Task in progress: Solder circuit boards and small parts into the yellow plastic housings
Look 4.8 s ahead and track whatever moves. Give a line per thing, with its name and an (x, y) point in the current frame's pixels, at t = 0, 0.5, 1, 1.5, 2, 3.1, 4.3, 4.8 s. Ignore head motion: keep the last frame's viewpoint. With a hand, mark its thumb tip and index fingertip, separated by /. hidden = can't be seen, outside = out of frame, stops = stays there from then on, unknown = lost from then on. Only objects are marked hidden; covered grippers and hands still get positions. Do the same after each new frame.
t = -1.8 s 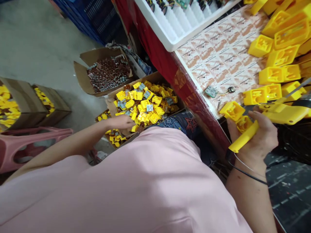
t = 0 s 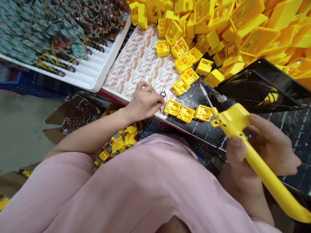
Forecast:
yellow soldering gun: (243, 139) (221, 147) (207, 144) (219, 146) (226, 144) (207, 138) (218, 137) hidden
left hand: (162, 101)/(162, 104) (164, 107)/(163, 109) (165, 107)/(163, 108) (166, 106)/(163, 108) stops
right hand: (225, 137)/(254, 114) (206, 139)/(217, 130) (189, 136)/(196, 140) (203, 137)/(213, 134) (209, 134)/(231, 124) (191, 130)/(200, 132) (201, 130)/(210, 134) unknown

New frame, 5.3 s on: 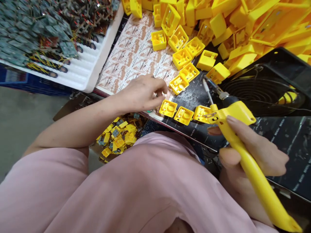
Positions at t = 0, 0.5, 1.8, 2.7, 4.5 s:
yellow soldering gun: hidden (214, 115) (190, 98) (190, 106) (216, 153)
small green circuit board with wired buzzer: hidden hidden outside (149, 96) hidden
left hand: (160, 97)/(161, 97) (144, 118)/(149, 99) outside (152, 95)/(156, 90) (159, 109)/(156, 111)

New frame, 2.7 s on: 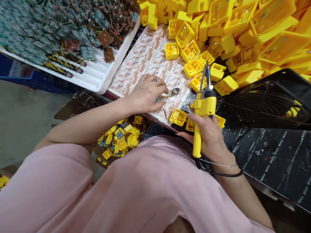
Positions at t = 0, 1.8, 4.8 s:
yellow soldering gun: (202, 113) (228, 160) (239, 153)
yellow plastic housing: (191, 124) (197, 121) (197, 121)
left hand: (163, 100)/(166, 96) (169, 114)/(165, 115) (174, 109)/(172, 112)
right hand: (178, 132)/(185, 115) (213, 151)/(214, 152) (217, 146)/(240, 134)

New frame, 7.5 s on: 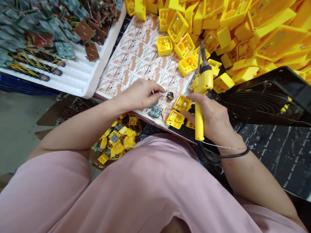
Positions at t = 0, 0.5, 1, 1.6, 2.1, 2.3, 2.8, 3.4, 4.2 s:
yellow soldering gun: (201, 91) (211, 101) (263, 160) (219, 155) (235, 158) (235, 154) (238, 154) (229, 151) hidden
left hand: (159, 95)/(163, 94) (159, 97)/(163, 99) (168, 106)/(168, 106) (169, 107)/(166, 107) (168, 107)/(166, 106) (168, 107)/(167, 104) (167, 113)/(165, 103) (174, 100)/(172, 101) (174, 100)/(171, 102)
right hand: (183, 110)/(186, 97) (187, 117)/(189, 109) (249, 155)/(278, 133) (201, 144)/(204, 150) (217, 145)/(222, 147) (215, 141)/(227, 135) (218, 139)/(233, 130) (209, 140)/(222, 137) unknown

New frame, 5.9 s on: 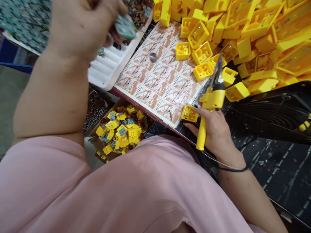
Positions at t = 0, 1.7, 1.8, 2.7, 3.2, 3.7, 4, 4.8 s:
yellow soldering gun: (209, 106) (248, 172) (246, 173) (240, 179) (237, 178) (238, 185) (231, 181) (253, 184)
yellow plastic housing: (190, 114) (191, 124) stops
left hand: (137, 11)/(140, 26) (183, 116)/(180, 116) (183, 115)/(181, 116) (186, 114)/(180, 115) (186, 114)/(181, 114) (181, 120)/(179, 121) stops
right hand: (189, 122)/(194, 111) (226, 159)/(255, 154) (223, 160)/(245, 156) (221, 161)/(227, 162) (219, 164)/(233, 155) (218, 164)/(227, 174) (212, 164)/(221, 170) (240, 176)/(237, 169)

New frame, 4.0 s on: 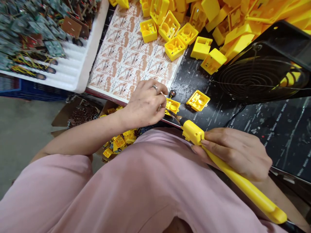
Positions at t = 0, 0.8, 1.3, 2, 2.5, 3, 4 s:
yellow soldering gun: (214, 155) (232, 152) (242, 117) (209, 87) (208, 90) (208, 97) (177, 91)
yellow plastic housing: (198, 101) (198, 101) (198, 101) (187, 99) (186, 98) (183, 105) (174, 102)
yellow plastic housing: (174, 48) (174, 48) (174, 48) (177, 45) (171, 94) (171, 100) (171, 100)
left hand: (162, 105)/(160, 108) (162, 105)/(159, 107) (168, 116)/(177, 99) (175, 75)/(181, 56) (173, 103)/(175, 77) unknown
right hand: (196, 142)/(202, 146) (220, 148)/(216, 141) (209, 123)/(219, 102) (186, 107)/(190, 95) (186, 108)/(190, 92) (183, 113)/(189, 93) (165, 107)/(164, 90)

